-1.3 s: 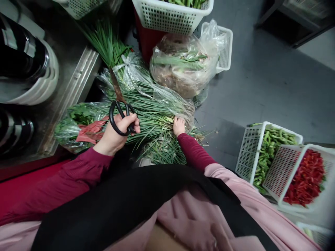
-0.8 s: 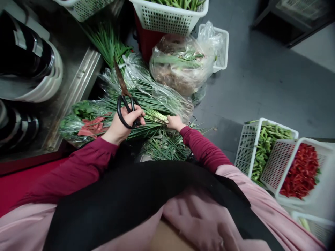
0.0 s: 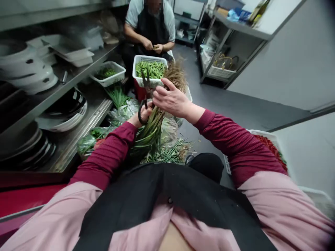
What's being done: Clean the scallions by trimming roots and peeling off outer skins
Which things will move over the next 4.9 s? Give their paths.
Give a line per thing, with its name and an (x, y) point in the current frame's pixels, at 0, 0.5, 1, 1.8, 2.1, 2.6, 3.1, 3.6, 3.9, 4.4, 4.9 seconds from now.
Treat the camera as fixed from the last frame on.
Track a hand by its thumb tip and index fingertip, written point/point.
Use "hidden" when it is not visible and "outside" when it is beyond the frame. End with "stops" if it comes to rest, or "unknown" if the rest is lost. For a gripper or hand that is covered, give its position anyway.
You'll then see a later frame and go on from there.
black-handled scissors: (145, 100) (167, 120) (173, 139) (169, 126) (164, 128) (166, 135) (168, 131) (169, 152) (172, 155) (169, 146) (169, 141)
bunch of scallions: (158, 113) (191, 145) (193, 149) (149, 145) (173, 139) (211, 135) (204, 135) (206, 151) (213, 144) (204, 144) (205, 143)
left hand: (154, 110)/(160, 108) (182, 123)/(181, 120) (184, 135)/(183, 130) (180, 129)/(179, 124) (172, 124)/(174, 129) (166, 143)/(166, 141) (167, 138)/(169, 136) (173, 155)/(169, 161) (169, 161)/(169, 162) (168, 153)/(170, 152) (166, 149)/(169, 146)
right hand: (157, 101)/(152, 103) (184, 135)/(174, 130) (178, 141)/(173, 136) (171, 150)/(170, 142) (178, 145)/(176, 139) (196, 141)/(194, 134) (200, 141)/(196, 130) (207, 156)/(202, 148) (212, 152)/(208, 142) (204, 153)/(200, 146) (206, 154)/(203, 150)

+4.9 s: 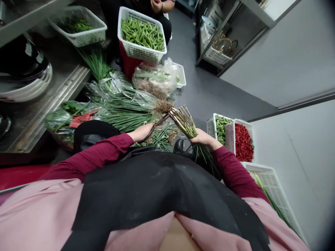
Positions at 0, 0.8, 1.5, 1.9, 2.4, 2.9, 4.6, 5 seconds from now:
black-handled scissors: (155, 125) (153, 130) (154, 132) (154, 133) (151, 136) (155, 132) hidden (76, 125)
bunch of scallions: (191, 131) (181, 139) (185, 138) (183, 138) (189, 135) (184, 139) (193, 115) (175, 119)
right hand: (191, 140)/(189, 136) (184, 148)/(181, 138) (187, 145)/(186, 136) (187, 145)/(185, 137) (193, 141)/(191, 133) (187, 148)/(181, 142) (184, 117)/(186, 116) (170, 113)/(170, 110)

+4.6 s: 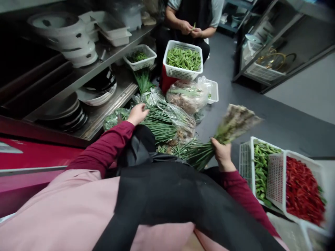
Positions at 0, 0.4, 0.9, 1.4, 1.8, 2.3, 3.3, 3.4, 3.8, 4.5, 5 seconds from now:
bunch of scallions: (222, 137) (200, 137) (195, 129) (193, 124) (194, 125) (192, 125) (184, 128) stops
left hand: (153, 111)/(152, 106) (204, 139)/(205, 136) (199, 135)/(199, 130) (196, 129)/(198, 128) (196, 129)/(199, 129) (196, 132)/(198, 129) (187, 134)/(187, 131) (186, 135)/(187, 132) (187, 138)/(189, 134) (187, 135)/(192, 132) (187, 133)/(192, 132)
right hand: (211, 137)/(213, 136) (196, 131)/(196, 127) (202, 126)/(199, 124) (204, 125)/(202, 126) (202, 125)/(200, 127) (197, 126)/(198, 128) (196, 144)/(198, 146) (202, 132)/(200, 134) (218, 118)/(215, 122) (198, 123)/(198, 126) (192, 126)/(194, 129)

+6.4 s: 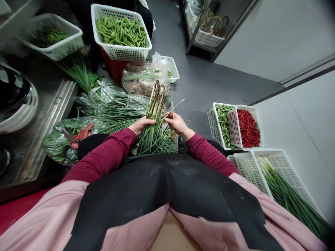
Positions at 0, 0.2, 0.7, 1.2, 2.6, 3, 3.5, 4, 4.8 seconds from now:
bunch of scallions: (153, 117) (154, 117) (153, 119) (147, 117) (146, 117) (147, 116) (151, 120) (148, 117) (152, 121)
few peeled scallions: (173, 119) (171, 119) (182, 116) (187, 123) hidden (179, 121) (179, 116) (176, 122) (172, 123)
left hand: (156, 123)/(161, 119) (156, 123)/(162, 120) (156, 126)/(159, 123) (148, 123)/(153, 121) (147, 124)/(154, 119) (148, 123)/(155, 121) (153, 124)/(161, 121) (151, 122)/(158, 121) (153, 126)/(161, 122)
right hand: (164, 119)/(163, 117) (164, 122)/(162, 119) (174, 113)/(173, 112) (181, 120)/(181, 119) unknown

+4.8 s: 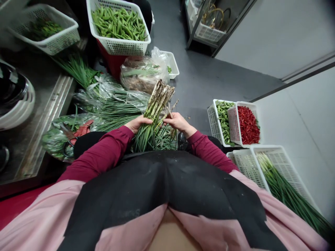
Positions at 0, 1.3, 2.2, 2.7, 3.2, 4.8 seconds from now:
few peeled scallions: (172, 120) (170, 115) (172, 119) (174, 121) (206, 115) (216, 116)
left hand: (152, 123)/(160, 119) (150, 123)/(158, 119) (150, 119)/(157, 118) (156, 128)/(162, 124) (149, 125)/(154, 123) (147, 121)/(149, 119)
right hand: (163, 120)/(164, 121) (163, 109)/(166, 113) (160, 114)/(166, 114) (163, 119)/(168, 119) (200, 103)/(203, 104) (235, 102)/(227, 106)

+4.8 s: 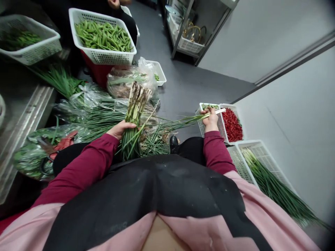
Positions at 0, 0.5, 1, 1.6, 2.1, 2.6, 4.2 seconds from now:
bunch of scallions: (132, 121) (131, 120) (136, 121) (141, 124) (142, 125) stops
few peeled scallions: (202, 117) (196, 109) (170, 123) (163, 126) (163, 127) (160, 128) (165, 122)
left hand: (135, 127)/(138, 125) (135, 126)/(137, 124) (141, 127)/(142, 126) (145, 131)/(150, 127) (146, 133)/(151, 127) (149, 131)/(150, 125) (147, 135)/(148, 129)
right hand: (216, 104)/(210, 108) (195, 104)/(193, 105) (165, 120)/(166, 126) (151, 127)/(154, 129) (152, 128)/(153, 128) (149, 127)/(155, 129) (155, 127)/(158, 127)

